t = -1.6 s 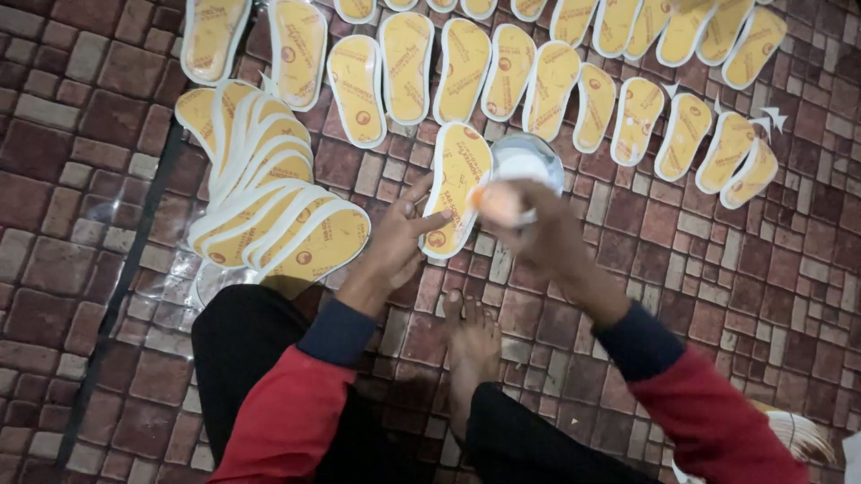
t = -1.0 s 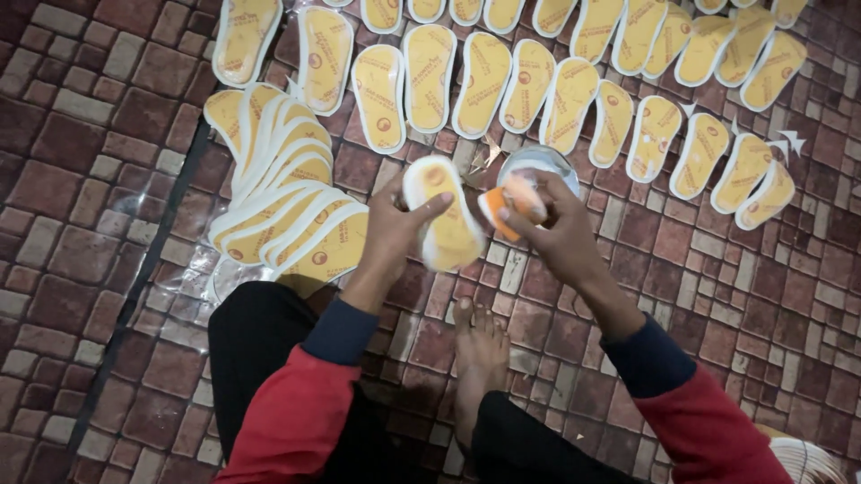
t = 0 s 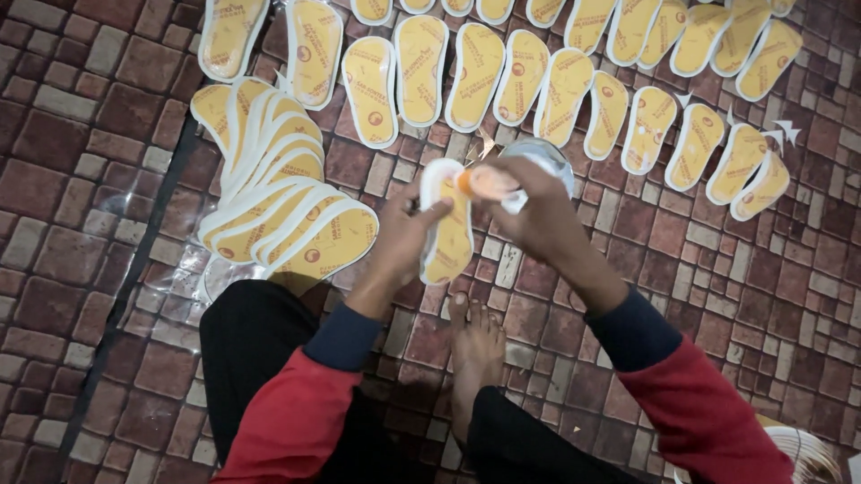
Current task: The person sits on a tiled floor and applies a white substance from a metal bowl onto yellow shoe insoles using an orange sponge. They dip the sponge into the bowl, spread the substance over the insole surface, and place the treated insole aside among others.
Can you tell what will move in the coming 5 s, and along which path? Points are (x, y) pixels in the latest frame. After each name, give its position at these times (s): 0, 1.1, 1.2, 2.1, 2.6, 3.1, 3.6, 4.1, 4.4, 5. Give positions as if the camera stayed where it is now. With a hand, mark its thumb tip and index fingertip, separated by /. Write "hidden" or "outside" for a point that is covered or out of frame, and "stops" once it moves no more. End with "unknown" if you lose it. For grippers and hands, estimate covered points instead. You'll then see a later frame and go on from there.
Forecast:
orange sponge: (486, 183) (475, 243) (473, 241) (486, 171) (490, 232) (478, 216) (451, 170) (465, 153) (466, 148) (460, 144)
yellow insole with white rim: (447, 222) (434, 172) (435, 171) (449, 215) (429, 212) (436, 200) (425, 161) (434, 151) (433, 145) (425, 139)
yellow insole with white rim: (313, 52) (313, 52) (313, 52) (313, 52) (313, 52) (313, 52) (313, 52) (313, 52) (317, 32) (337, 53)
yellow insole with white rim: (370, 91) (370, 91) (370, 91) (370, 91) (370, 91) (370, 91) (370, 91) (375, 67) (389, 75) (389, 75)
left hand: (453, 203)/(444, 182) (449, 198)/(440, 192) (455, 199)/(440, 189) (457, 195)/(451, 180) (424, 181)/(418, 167) (443, 198)/(431, 177) (399, 140)/(388, 137) (391, 116)/(351, 71) (350, 71)/(308, 27) (295, 40)/(249, 1)
right hand: (482, 202)/(480, 164) (473, 264)/(462, 232) (470, 264)/(460, 229) (483, 193)/(470, 155) (483, 233)/(480, 203) (473, 218)/(471, 197) (437, 169)/(439, 151) (455, 152)/(461, 133) (460, 147)/(463, 121) (453, 144)/(453, 118)

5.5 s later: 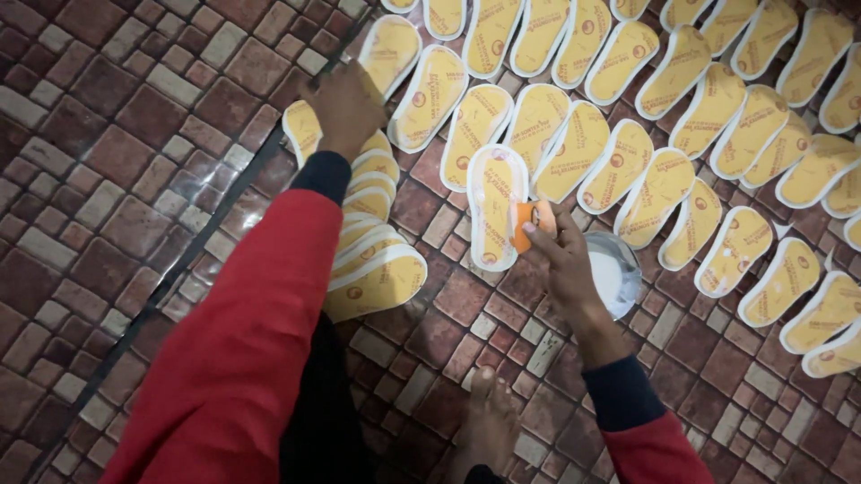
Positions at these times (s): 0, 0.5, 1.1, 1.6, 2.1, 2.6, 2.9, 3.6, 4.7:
orange sponge: (533, 223) (415, 68) (345, 53) (400, 123) (531, 237) (620, 289) (608, 286) (619, 323) (578, 361)
yellow insole with white rim: (496, 207) (383, 52) (321, 29) (321, 52) stops
yellow insole with white rim: (378, 285) (378, 285) (378, 285) (378, 285) (414, 287) (506, 292) (535, 301) (559, 293) (568, 289)
left hand: (373, 110)/(359, 76) (368, 79)/(359, 63) (307, 44)/(301, 24) (391, 200)/(375, 180) (418, 285)/(422, 263) (500, 233)/(490, 221) (531, 276)/(527, 267) (550, 304)/(546, 267) (554, 314)/(551, 262)
right hand: (525, 227)/(530, 199) (406, 61)/(417, 53) (333, 43)/(353, 43) (392, 115)/(405, 107) (525, 234)/(534, 218) (605, 300)/(624, 272) (597, 298)/(609, 270) (595, 330)/(622, 301) (555, 375)/(570, 342)

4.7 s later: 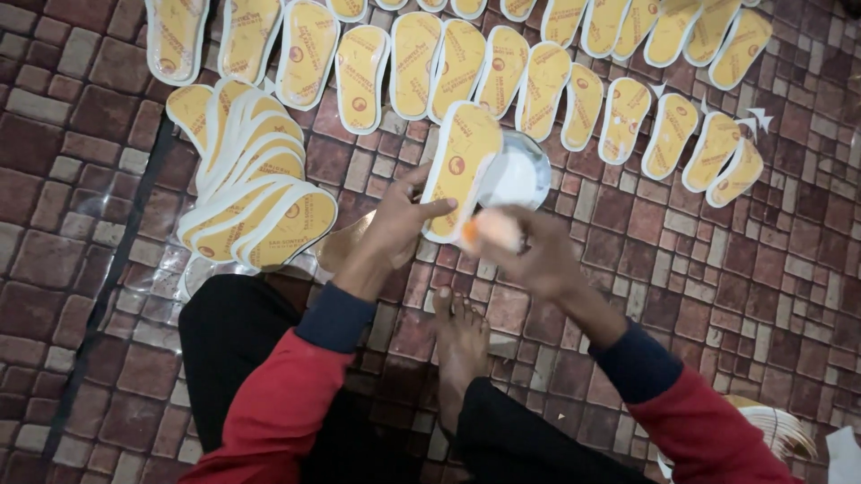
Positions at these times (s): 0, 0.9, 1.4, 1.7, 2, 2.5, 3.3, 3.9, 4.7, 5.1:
orange sponge: (490, 231) (469, 193) (490, 212) (502, 219) (503, 201) (485, 216) (524, 171) (554, 200) (487, 195) (498, 197)
yellow insole with white rim: (461, 171) (456, 245) (438, 208) (420, 194) (434, 184) (420, 163) (423, 146) (419, 198) (462, 239) (455, 224)
left hand: (461, 201)/(449, 160) (463, 201)/(462, 189) (437, 175)/(430, 166) (415, 166)/(408, 150) (453, 196)/(445, 175) (447, 189)/(438, 162) (441, 195)/(411, 154) (423, 175)/(416, 167) (472, 211)/(470, 205) (459, 195)/(461, 190)
right hand: (473, 250)/(479, 218) (470, 204)/(449, 173) (481, 225)/(470, 202) (491, 226)/(494, 199) (491, 205)/(495, 176) (484, 227)/(470, 200) (509, 183)/(521, 157) (539, 209)/(554, 187) (490, 210)/(467, 179) (491, 208)/(480, 186)

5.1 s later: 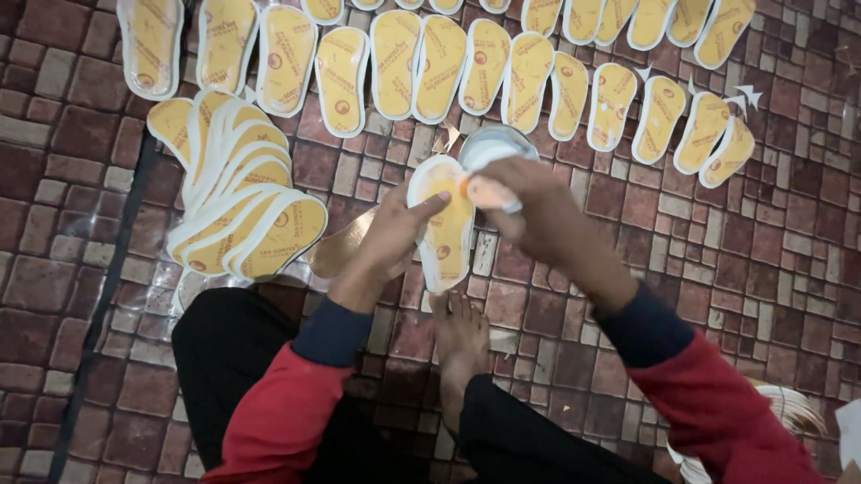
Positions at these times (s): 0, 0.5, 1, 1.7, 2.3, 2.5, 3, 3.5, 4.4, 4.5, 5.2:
orange sponge: (487, 192) (490, 254) (591, 199) (529, 170) (546, 188) (558, 185) (494, 196) (483, 221) (479, 178) (485, 171) (477, 230)
yellow insole with white rim: (443, 223) (460, 217) (592, 182) (582, 179) stops
yellow insole with shiny gold back: (344, 245) (344, 245) (344, 245) (406, 213) (425, 188) (443, 183) (451, 187) (453, 186) (442, 223) (444, 225) (420, 202)
left hand: (448, 193)/(450, 188) (448, 188)/(442, 178) (448, 221)/(446, 195) (419, 211)/(402, 184) (429, 196)/(417, 177) (445, 207)/(439, 179) (451, 212)/(447, 180) (456, 206)/(452, 175) (455, 211)/(446, 181) (456, 211)/(447, 181) (407, 180)/(400, 165)
right hand: (481, 204)/(468, 183) (483, 266)/(471, 233) (585, 194)/(589, 183) (515, 177)/(523, 151) (540, 204)/(545, 172) (538, 199)/(552, 170) (481, 212)/(487, 178) (475, 242)/(467, 232) (477, 191)/(461, 161) (481, 186)/(472, 151) (469, 243)/(463, 218)

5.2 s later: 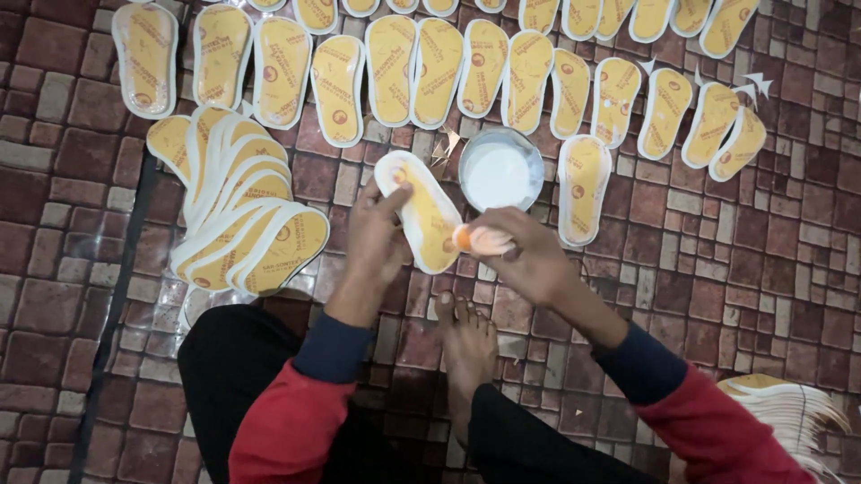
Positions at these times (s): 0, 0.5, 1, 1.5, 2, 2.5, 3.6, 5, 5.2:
orange sponge: (480, 239) (498, 200) (484, 194) (471, 218) (453, 247) (487, 192) (512, 250) (473, 168) (382, 179)
yellow insole with shiny gold back: (421, 211) (431, 190) (430, 186) (404, 177) (400, 176) (422, 211) (469, 228) (633, 201) (633, 201)
left hand: (407, 190)/(400, 175) (458, 227)/(442, 197) (457, 225)/(444, 193) (436, 202)/(419, 173) (435, 204)/(411, 171) (438, 195)/(416, 185) (471, 201)/(458, 193) (451, 160)/(460, 178) (347, 180)/(348, 193)
right hand: (472, 253)/(465, 228) (488, 216)/(489, 180) (482, 205)/(467, 178) (469, 234)/(462, 209) (437, 261)/(442, 230) (485, 203)/(479, 169) (507, 257)/(497, 230) (469, 165)/(473, 150) (375, 175)/(379, 158)

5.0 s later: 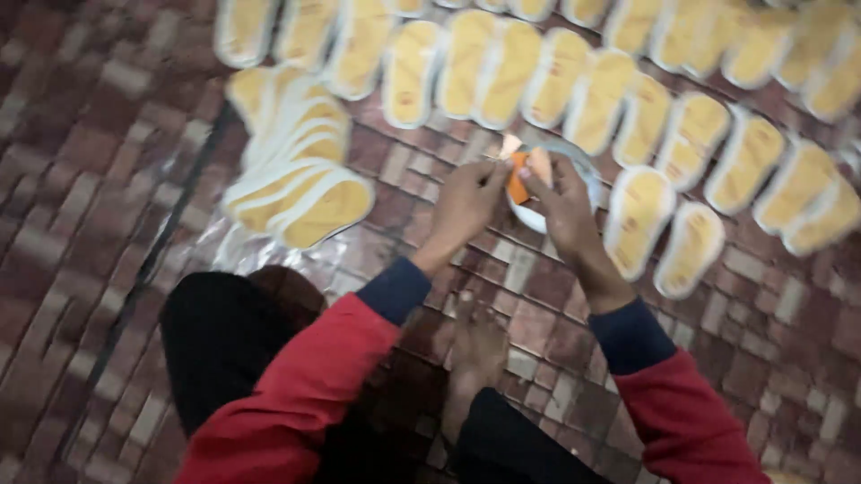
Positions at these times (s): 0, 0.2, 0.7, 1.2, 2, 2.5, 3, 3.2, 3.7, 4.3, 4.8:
orange sponge: (527, 175) (435, 166) (389, 177) (575, 189) (609, 207) (527, 205) (492, 236) (489, 239) (498, 184) (501, 177) (501, 225)
yellow insole with white rim: (323, 212) (323, 212) (341, 199) (446, 201) (487, 197) (486, 194) (482, 189) (481, 188) (461, 220) (462, 223) (437, 200)
left hand: (507, 161)/(511, 181) (401, 157)/(399, 170) (330, 227)/(312, 190) (433, 202)/(431, 191) (480, 213)/(476, 182) (480, 217)/(479, 182) (472, 213)/(471, 178) (470, 213)/(469, 175) (471, 207)/(466, 195) (474, 208)/(471, 191) (417, 171)/(415, 159)
right hand: (524, 171)/(531, 157) (429, 159)/(436, 145) (379, 178)/(390, 162) (564, 202)/(578, 174) (582, 217)/(612, 193) (501, 222)/(524, 190) (473, 257)/(479, 224) (471, 258)/(486, 223) (487, 201)/(487, 164) (494, 196)/(491, 158) (488, 236)/(496, 209)

